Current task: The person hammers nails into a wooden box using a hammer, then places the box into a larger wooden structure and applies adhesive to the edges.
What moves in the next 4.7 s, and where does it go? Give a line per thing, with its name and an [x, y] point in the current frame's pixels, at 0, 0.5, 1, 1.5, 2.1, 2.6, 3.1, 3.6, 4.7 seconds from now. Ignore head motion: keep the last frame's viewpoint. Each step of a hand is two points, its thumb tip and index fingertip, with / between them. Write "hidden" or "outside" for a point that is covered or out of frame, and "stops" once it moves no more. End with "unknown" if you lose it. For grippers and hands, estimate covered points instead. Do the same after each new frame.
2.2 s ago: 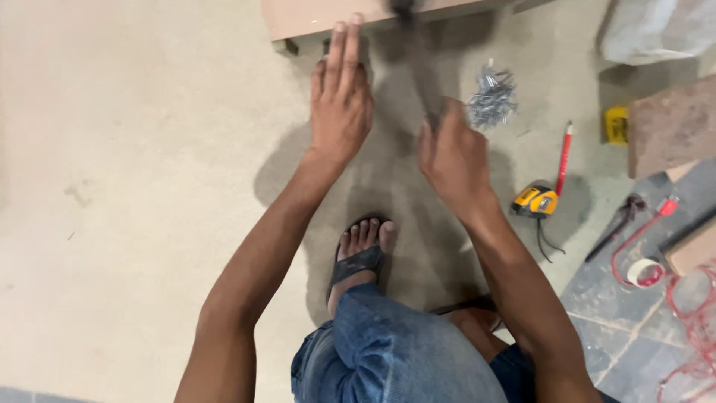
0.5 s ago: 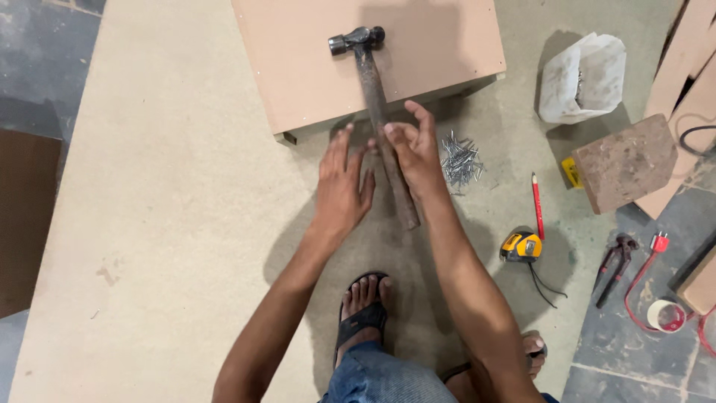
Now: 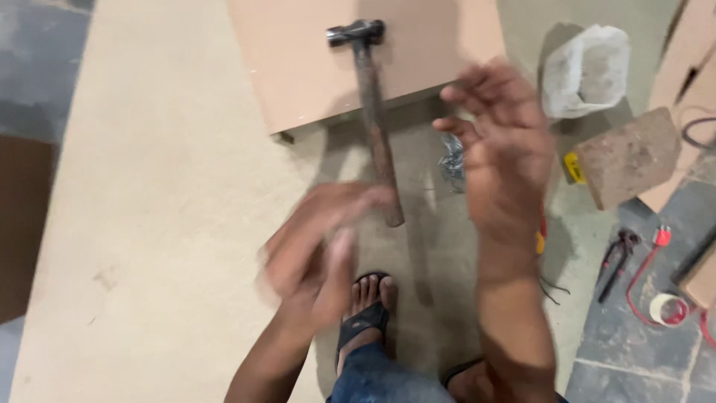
ball-peen hammer: [374, 115] [374, 115] [374, 115] [374, 115] [374, 115] [374, 96] [473, 119] [547, 131] [524, 135]
wooden box: [364, 54] [364, 54] [364, 54] [364, 54] [364, 54] [364, 54] [387, 45] [347, 71] [308, 108]
left hand: [358, 220]/[371, 192] [385, 306]/[386, 291] [376, 316]/[368, 305] [378, 320]/[367, 307] [388, 283]/[379, 267] [343, 141]/[343, 130] [305, 141]/[261, 95] [247, 158]/[223, 129] [425, 189]/[422, 179]
right hand: [482, 146]/[494, 100] [615, 261]/[652, 175] [639, 240]/[685, 156] [648, 228]/[695, 151] [643, 190]/[686, 122] [366, 152]/[366, 139] [444, 177]/[453, 173] [501, 168]/[512, 166] [493, 158]/[500, 161]

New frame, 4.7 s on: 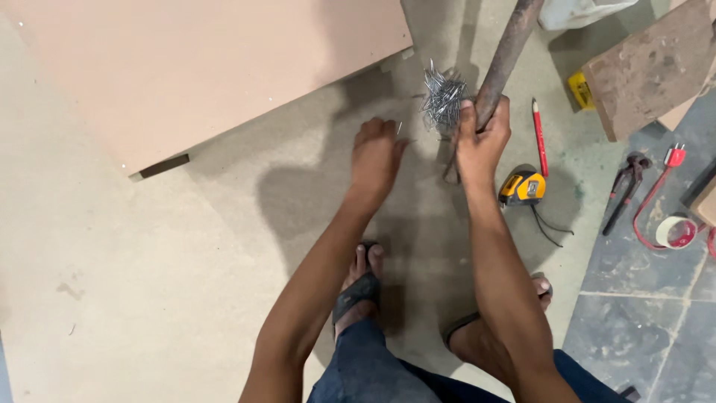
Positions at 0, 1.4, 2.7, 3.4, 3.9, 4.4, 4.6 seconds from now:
ball-peen hammer: [499, 69] [443, 121] [368, 115] [383, 119] [406, 144] [356, 125] [373, 134]
small steel nail: [399, 128] [301, 75] [299, 77] [299, 88] stops
left hand: [392, 143]/[388, 132] [301, 77]/[303, 75] [303, 80]/[298, 76] [294, 103]/[292, 87] [314, 149]/[307, 139] stops
right hand: [465, 101]/[474, 103] [420, 157]/[423, 154] [398, 166]/[407, 138] [407, 173]/[420, 147] [398, 177]/[416, 149] [385, 172]/[394, 154] [385, 175]/[396, 157]

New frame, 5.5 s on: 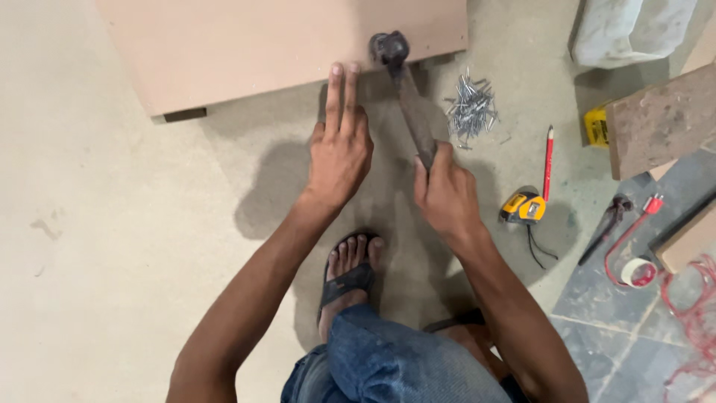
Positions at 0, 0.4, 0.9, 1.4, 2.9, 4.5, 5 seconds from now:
ball-peen hammer: [416, 118] [417, 121] [423, 113] [426, 123] [392, 209] stops
wooden box: [285, 45] [285, 45] [285, 45] [285, 45] [297, 41] outside outside
left hand: [352, 121]/[350, 112] [351, 126]/[351, 123] [350, 125]/[350, 108] [353, 112]/[354, 93] [228, 100]/[227, 86] [288, 153]/[231, 111] [390, 131]/[338, 115]
right hand: [424, 159]/[439, 142] [423, 166]/[439, 147] [424, 164]/[439, 148] [419, 168]/[436, 153] [402, 106]/[408, 95] [410, 62]/[421, 39] unknown

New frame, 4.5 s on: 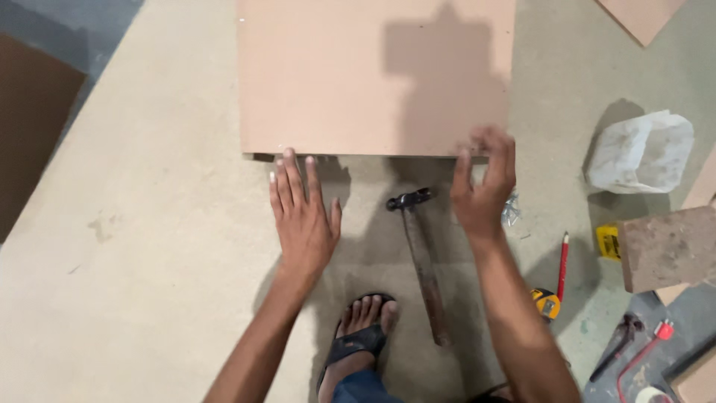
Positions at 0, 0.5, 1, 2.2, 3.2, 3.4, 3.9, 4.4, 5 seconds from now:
wooden box: [375, 76] [368, 78] [404, 56] [345, 62] [325, 120] [342, 126] stops
left hand: [339, 199]/[307, 156] [432, 197]/[387, 177] [322, 54]/[293, 32] [301, 150]/[295, 148] [263, 177]/[258, 167] [301, 206]/[271, 186] [421, 233]/[426, 209] [418, 227]/[426, 209] [402, 232]/[403, 223]

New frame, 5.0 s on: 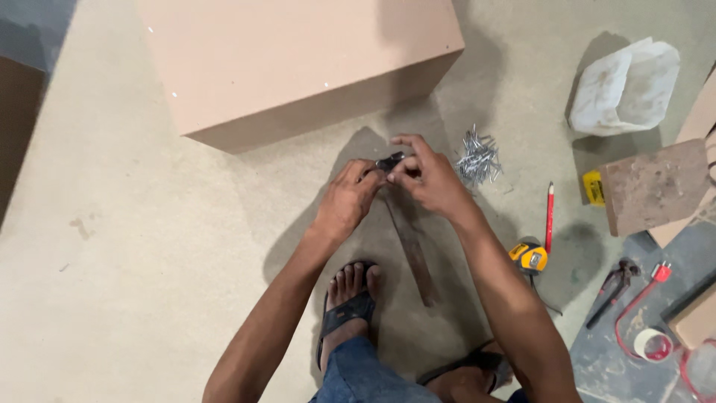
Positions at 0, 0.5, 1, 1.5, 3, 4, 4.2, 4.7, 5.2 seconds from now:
ball-peen hammer: [404, 229] [417, 207] [485, 128] [488, 122] [471, 155] [455, 142] [437, 146] [452, 144] [424, 149]
small steel nail: [386, 178] [383, 64] [377, 83] [364, 95] [366, 90] [367, 91] [367, 100] stops
left hand: [383, 185]/[382, 175] [380, 71]/[379, 63] [374, 93]/[372, 86] [364, 102]/[363, 96] [364, 100]/[363, 93] [365, 106]/[363, 98] [364, 107]/[363, 98] [353, 164]/[357, 154] [354, 165]/[355, 153]
right hand: [394, 175]/[396, 142] [403, 198]/[415, 183] [455, 123]/[470, 107] [459, 114]/[480, 105] [465, 174]/[471, 130] [454, 176]/[464, 150] [447, 171]/[457, 150] [455, 179]/[469, 158] [442, 183]/[456, 162]

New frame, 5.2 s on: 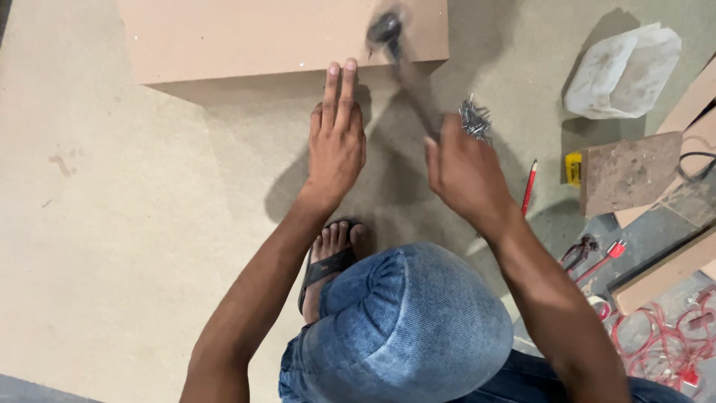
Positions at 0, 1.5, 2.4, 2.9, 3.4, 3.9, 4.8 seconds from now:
ball-peen hammer: [420, 98] [438, 107] [431, 109] [431, 104] [585, 127] [579, 127] [410, 80]
left hand: [348, 119]/[350, 107] [348, 110]/[350, 107] [390, 74]/[364, 27] [310, 66]/[279, 5] [467, 123]/[480, 114] [498, 117]/[499, 108] [266, 40]/[260, 34]
right hand: [433, 140]/[450, 120] [423, 140]/[442, 114] [421, 125]/[433, 117] [425, 122]/[436, 114] [576, 123]/[563, 123] [563, 139]/[552, 138] [401, 114]/[399, 111]

